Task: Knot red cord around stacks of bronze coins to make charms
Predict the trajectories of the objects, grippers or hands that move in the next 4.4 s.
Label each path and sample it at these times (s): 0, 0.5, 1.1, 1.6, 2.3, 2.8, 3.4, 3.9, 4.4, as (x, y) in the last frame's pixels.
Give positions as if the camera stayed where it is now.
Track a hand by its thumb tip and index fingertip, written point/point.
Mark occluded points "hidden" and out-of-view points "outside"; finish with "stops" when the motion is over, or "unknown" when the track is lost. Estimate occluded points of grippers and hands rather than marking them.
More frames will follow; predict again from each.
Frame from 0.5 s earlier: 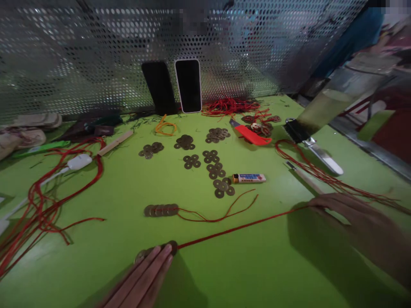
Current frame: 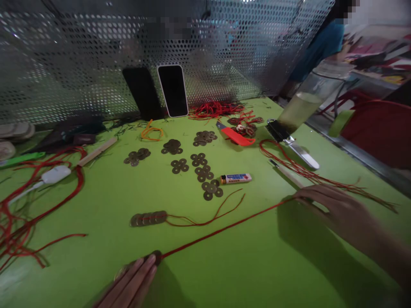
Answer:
bronze coin charm with long red cord: (159, 258) (232, 222) (285, 184) (281, 177) (260, 159) (253, 148) (264, 156) (267, 162) (271, 166)
red utility knife: (235, 135) (235, 135) (235, 135) (234, 133) (265, 152) (288, 180) (282, 199) (282, 197) (287, 197)
right hand: (303, 200)/(295, 196) (303, 199)/(296, 196) (299, 178)/(292, 173) (243, 138)/(243, 133) (271, 145)/(253, 146) (292, 171)/(278, 166) (273, 168)/(267, 181) (275, 161)/(268, 186) (276, 158)/(276, 185)

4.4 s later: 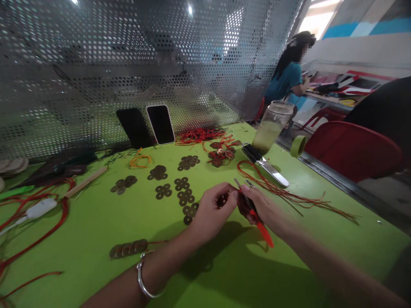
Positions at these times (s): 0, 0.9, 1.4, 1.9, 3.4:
bronze coin charm with long red cord: (235, 192) (229, 200) (229, 200) (229, 201) (273, 232)
red utility knife: (256, 218) (259, 221) (260, 222) (261, 223) (233, 147)
left hand: (239, 192)/(235, 206) (241, 196)/(238, 209) (239, 194)/(235, 207) (241, 197)/(239, 209) (269, 232)/(267, 250)
right hand: (239, 184)/(245, 208) (238, 189)/(250, 215) (239, 189)/(251, 216) (238, 190)/(251, 217) (232, 153)/(235, 155)

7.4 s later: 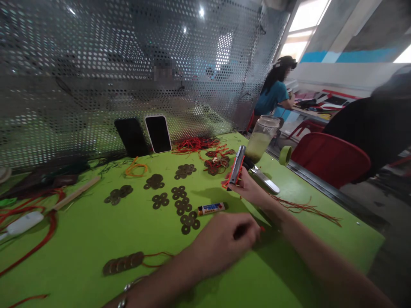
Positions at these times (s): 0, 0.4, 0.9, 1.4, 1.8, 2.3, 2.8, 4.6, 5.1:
bronze coin charm with long red cord: (261, 229) hidden hidden hidden hidden (231, 213) (250, 232) hidden outside
red utility knife: (236, 168) (234, 170) (231, 172) (228, 174) (239, 174) (246, 200) (250, 205) stops
left hand: (255, 229)/(255, 243) (224, 203)/(223, 189) (224, 202)/(221, 202) (233, 204)/(224, 206) (228, 198)/(222, 209) (236, 211)/(230, 226) (259, 232)/(254, 248) unknown
right hand: (228, 183)/(227, 171) (228, 189)/(223, 177) (225, 190)/(220, 187) (226, 192)/(219, 187) (236, 189)/(230, 185) (251, 211)/(248, 210) (263, 242)/(256, 238) unknown

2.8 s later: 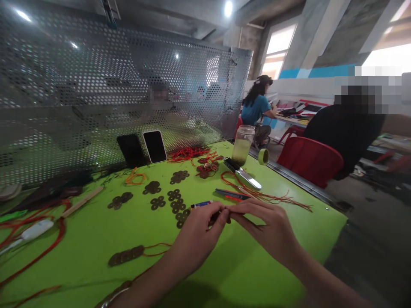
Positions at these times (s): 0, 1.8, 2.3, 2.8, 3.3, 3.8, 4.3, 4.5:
bronze coin charm with long red cord: (228, 216) hidden (122, 297) (122, 297) (152, 285) stops

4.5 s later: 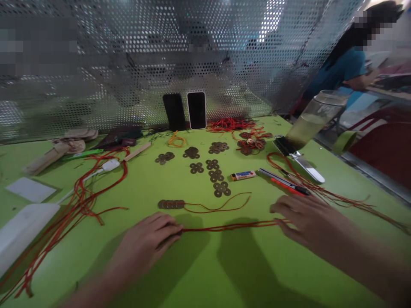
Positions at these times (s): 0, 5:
bronze coin charm with long red cord: (191, 230) (181, 220)
left hand: (177, 235)/(185, 231) (167, 242)/(183, 241)
right hand: (279, 219)/(272, 217) (306, 238)/(307, 248)

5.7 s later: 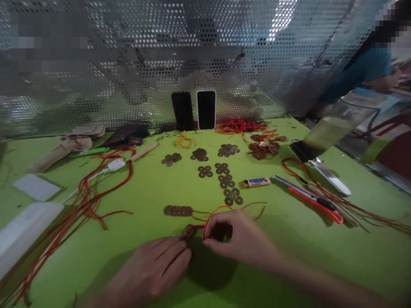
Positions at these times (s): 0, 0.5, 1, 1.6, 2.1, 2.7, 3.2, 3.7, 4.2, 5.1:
left hand: (187, 258)/(190, 255) (185, 254)/(183, 264) (183, 253)/(183, 262) (182, 252)/(183, 261) (183, 252)/(185, 259) (183, 253)/(185, 256) (183, 253)/(183, 257) (168, 248)/(183, 254) (177, 251)/(181, 257) (183, 249)/(185, 255)
right hand: (209, 247)/(206, 245) (199, 252)/(189, 254) (207, 261)/(192, 259) (203, 252)/(192, 257) (199, 251)/(191, 254) (199, 247)/(194, 253) (207, 248)/(192, 246) (194, 246)/(190, 243) (205, 248)/(190, 241) (195, 246)/(183, 237)

